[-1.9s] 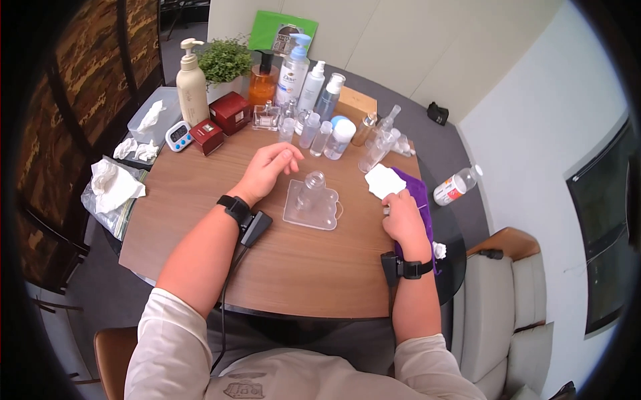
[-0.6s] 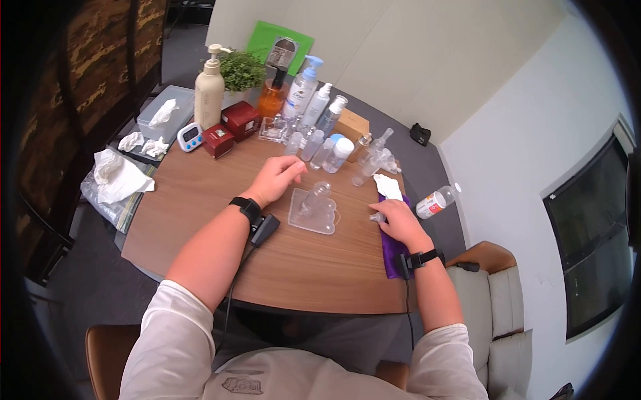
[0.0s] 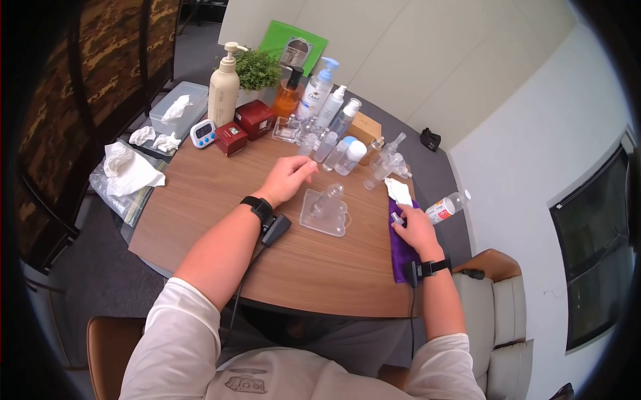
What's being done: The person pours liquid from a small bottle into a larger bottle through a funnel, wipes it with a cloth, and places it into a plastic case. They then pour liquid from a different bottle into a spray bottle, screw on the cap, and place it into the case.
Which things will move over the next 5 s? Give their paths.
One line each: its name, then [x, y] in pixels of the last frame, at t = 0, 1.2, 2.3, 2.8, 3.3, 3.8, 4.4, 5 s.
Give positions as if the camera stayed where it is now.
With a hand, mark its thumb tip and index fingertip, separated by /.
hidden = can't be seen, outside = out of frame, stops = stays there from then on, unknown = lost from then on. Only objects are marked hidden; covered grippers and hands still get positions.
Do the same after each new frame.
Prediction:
small frosted lilac bottle: [325, 147] [307, 152] [321, 159] [317, 157] [316, 158] [317, 158] [315, 158] [309, 148]
small translucent bottle cap: [332, 136] [319, 138] [331, 147] [360, 192] [359, 206] [359, 206] [359, 206] hidden
left hand: [313, 163]/[314, 174] [310, 151]/[303, 142] [326, 169]/[318, 148] [323, 168]/[313, 149] [323, 169]/[314, 149] [322, 169]/[314, 148] [323, 171]/[316, 149] [325, 161]/[320, 138]
right hand: [395, 224]/[400, 206] [329, 141]/[334, 135] [334, 154]/[327, 147] [359, 194]/[359, 184] [398, 160]/[405, 152] [392, 156]/[401, 140] [356, 180]/[357, 156] [342, 195]/[343, 176]

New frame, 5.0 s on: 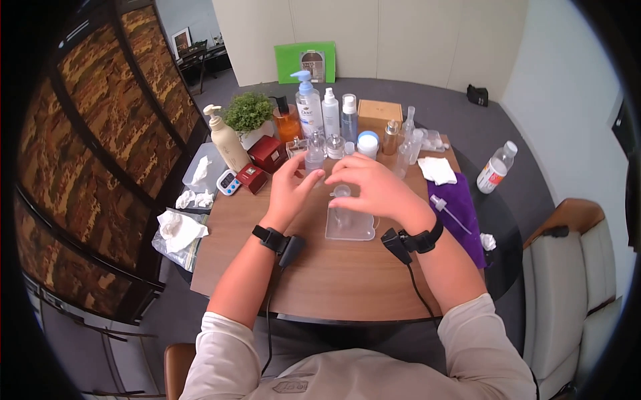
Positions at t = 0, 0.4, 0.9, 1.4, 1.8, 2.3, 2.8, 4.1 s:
small frosted lilac bottle: [314, 163] [308, 169] [308, 174] [311, 179] [312, 180] [318, 185] [321, 185] hidden
left hand: [323, 173]/[312, 152] [313, 181]/[303, 160] [315, 188]/[307, 163] [316, 193]/[310, 165] [315, 193]/[309, 170] [319, 195]/[319, 174] [318, 196]/[322, 174] unknown
right hand: [335, 204]/[331, 185] [337, 209]/[338, 198] [348, 203]/[346, 198] [348, 207]/[351, 199] [351, 200]/[356, 195] stops

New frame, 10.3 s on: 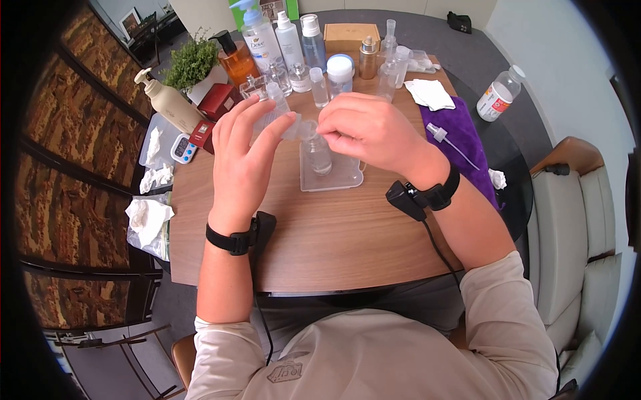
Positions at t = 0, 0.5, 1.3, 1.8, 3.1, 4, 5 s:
small frosted lilac bottle: [278, 122] [281, 116] [291, 109] [292, 110] [296, 108] [299, 101] [293, 109]
left hand: [274, 137]/[289, 114] [272, 135]/[298, 113] [298, 116]/[286, 79] [306, 112]/[288, 77] [300, 113]/[279, 80] [307, 115]/[286, 70] [301, 119]/[275, 78]

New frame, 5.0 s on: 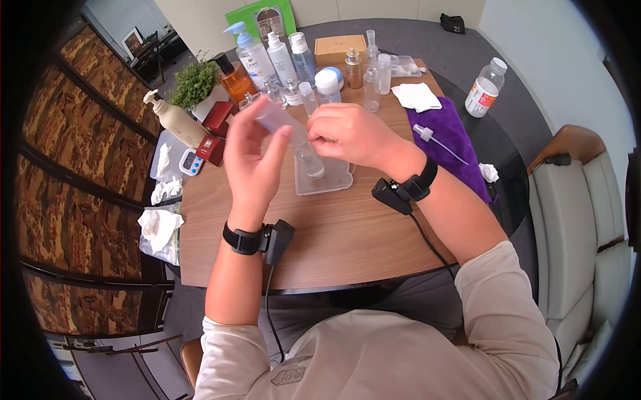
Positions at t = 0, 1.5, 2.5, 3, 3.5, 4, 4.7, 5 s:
small frosted lilac bottle: [279, 121] [252, 141] [274, 155] [274, 154] [281, 157] [255, 153] [250, 140] [249, 130]
small translucent bottle cap: hidden [357, 139] [292, 140] [295, 138] [298, 142] [250, 144] [241, 130] [242, 120]
left hand: [286, 128]/[262, 96] [239, 140]/[251, 128] [270, 159]/[275, 142] [271, 156]/[277, 140] [275, 160]/[285, 142] [271, 173]/[257, 143] [262, 145]/[239, 132] [258, 140]/[245, 130]
right hand: [316, 143]/[318, 138] [374, 127]/[368, 112] [305, 148]/[296, 125] [307, 154]/[300, 121] [307, 145]/[303, 129] [291, 155]/[276, 129] [346, 76]/[340, 54] [358, 67]/[355, 46]

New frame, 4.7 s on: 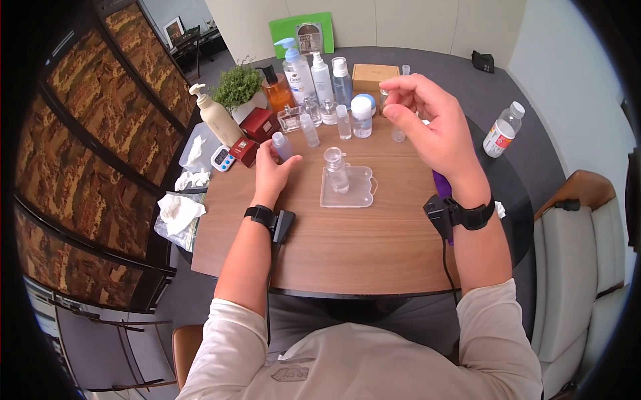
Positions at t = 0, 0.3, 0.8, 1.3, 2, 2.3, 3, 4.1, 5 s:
small frosted lilac bottle: [283, 149] [284, 140] [283, 129] stops
small translucent bottle cap: [277, 138] [279, 129] [277, 117] stops
small clear capped bottle: [309, 131] [309, 131] [309, 131] [309, 131] [309, 131] [309, 131] [309, 131] [309, 131] [309, 148]
left hand: [294, 156]/[275, 139] [291, 151]/[279, 139] [287, 139]/[279, 130] [282, 143]/[272, 135] [302, 149]/[310, 153] [340, 186]/[331, 158] [341, 187]/[332, 159] [311, 160]/[316, 137] [308, 159]/[298, 135]
right hand: [384, 109]/[382, 89] [396, 103]/[395, 85] [404, 97]/[404, 86] [404, 103]/[405, 104] [346, 161]/[347, 151] [342, 154]/[340, 150] [344, 154]/[342, 150] [364, 131]/[364, 124] [351, 140]/[348, 127]

